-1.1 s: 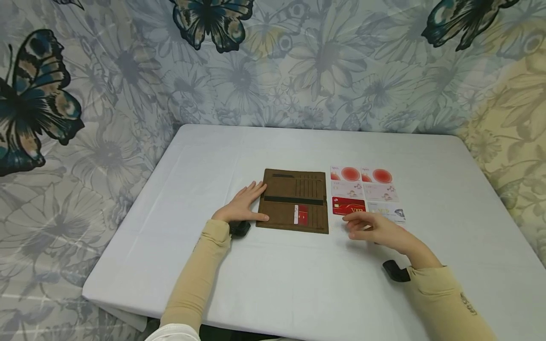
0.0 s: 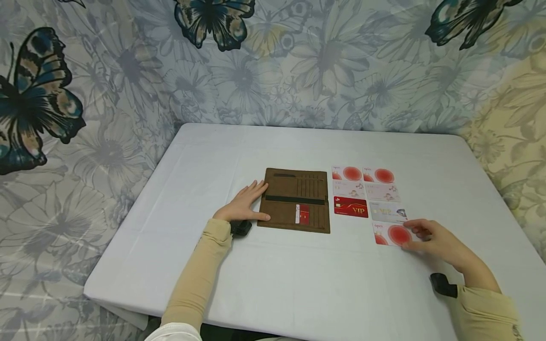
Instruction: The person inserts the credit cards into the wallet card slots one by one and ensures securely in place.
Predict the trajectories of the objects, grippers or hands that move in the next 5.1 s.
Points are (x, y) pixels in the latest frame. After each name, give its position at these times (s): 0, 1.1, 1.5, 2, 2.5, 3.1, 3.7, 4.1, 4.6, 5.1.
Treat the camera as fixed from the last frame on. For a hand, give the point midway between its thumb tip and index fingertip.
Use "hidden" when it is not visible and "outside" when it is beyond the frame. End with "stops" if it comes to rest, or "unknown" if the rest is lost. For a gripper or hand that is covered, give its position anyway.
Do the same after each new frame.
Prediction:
white card with red circle: (392, 234) (395, 237) (382, 237) (356, 215) (334, 210) (329, 212) (327, 220) (325, 218) (321, 217) (320, 216)
right hand: (411, 236) (413, 241) (404, 235) (379, 215) (356, 210) (350, 212) (347, 215) (342, 213) (335, 213) (336, 212)

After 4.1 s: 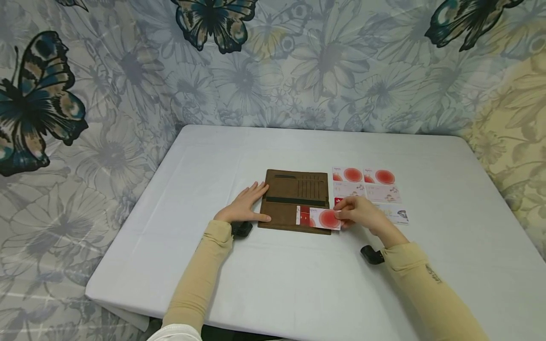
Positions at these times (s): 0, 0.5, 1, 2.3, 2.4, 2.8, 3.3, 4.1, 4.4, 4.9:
white card with red circle: (325, 219) (322, 218) (321, 218) (318, 217) (317, 217) (315, 217) stops
right hand: (343, 214) (335, 214) (337, 214) (337, 223) (335, 223) (331, 222) (328, 223) (326, 225) stops

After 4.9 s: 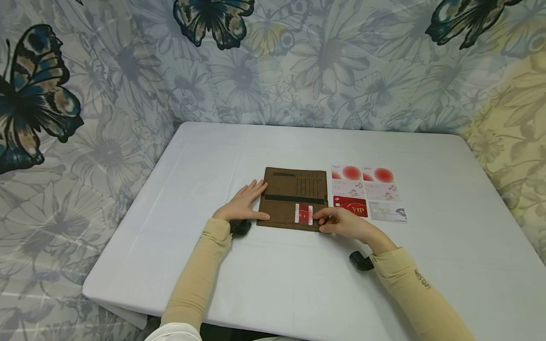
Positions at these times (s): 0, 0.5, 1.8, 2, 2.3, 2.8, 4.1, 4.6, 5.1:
red VIP card: (351, 205) (351, 205) (351, 206) (351, 205) (350, 206) (350, 207) (341, 203) (336, 208) (333, 215)
right hand: (324, 226) (328, 224) (369, 205) (369, 207) (370, 209) (371, 210) (362, 205) (354, 209) (352, 215)

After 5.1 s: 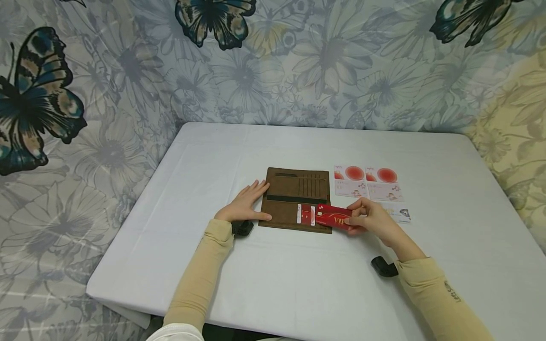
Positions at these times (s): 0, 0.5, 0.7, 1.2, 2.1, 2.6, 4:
red VIP card: (334, 217) (332, 218) (331, 218) (329, 217) (326, 217) (325, 216) (320, 216)
right hand: (355, 216) (351, 214) (350, 213) (342, 213) (346, 221) (344, 220) (333, 220)

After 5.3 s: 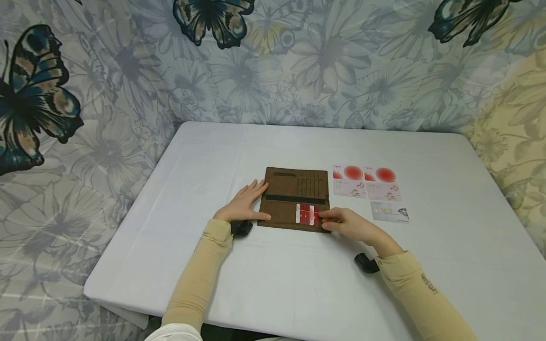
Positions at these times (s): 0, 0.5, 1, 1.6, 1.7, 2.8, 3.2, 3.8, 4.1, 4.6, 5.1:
silver VIP card: (390, 211) (390, 211) (390, 211) (390, 211) (390, 211) (391, 212) (393, 212) (383, 208) (369, 196) (334, 189) (318, 186)
right hand: (328, 221) (341, 224) (378, 216) (411, 208) (412, 207) (410, 214) (414, 212) (405, 204) (393, 196) (356, 188) (337, 186)

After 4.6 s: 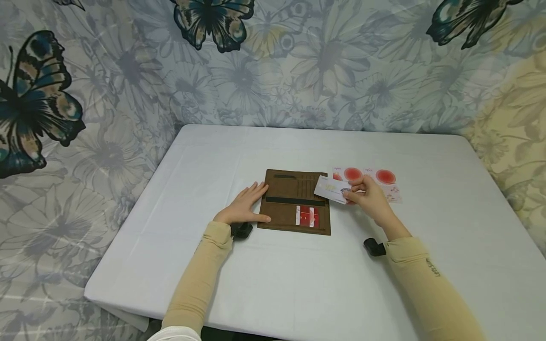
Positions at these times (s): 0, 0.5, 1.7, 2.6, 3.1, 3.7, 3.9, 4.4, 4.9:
silver VIP card: (333, 190) (317, 188) (309, 190) (307, 190) (303, 189) (299, 189) stops
right hand: (356, 190) (337, 188) (324, 186) (325, 194) (318, 193) (311, 196) (310, 196) (310, 196) (315, 196)

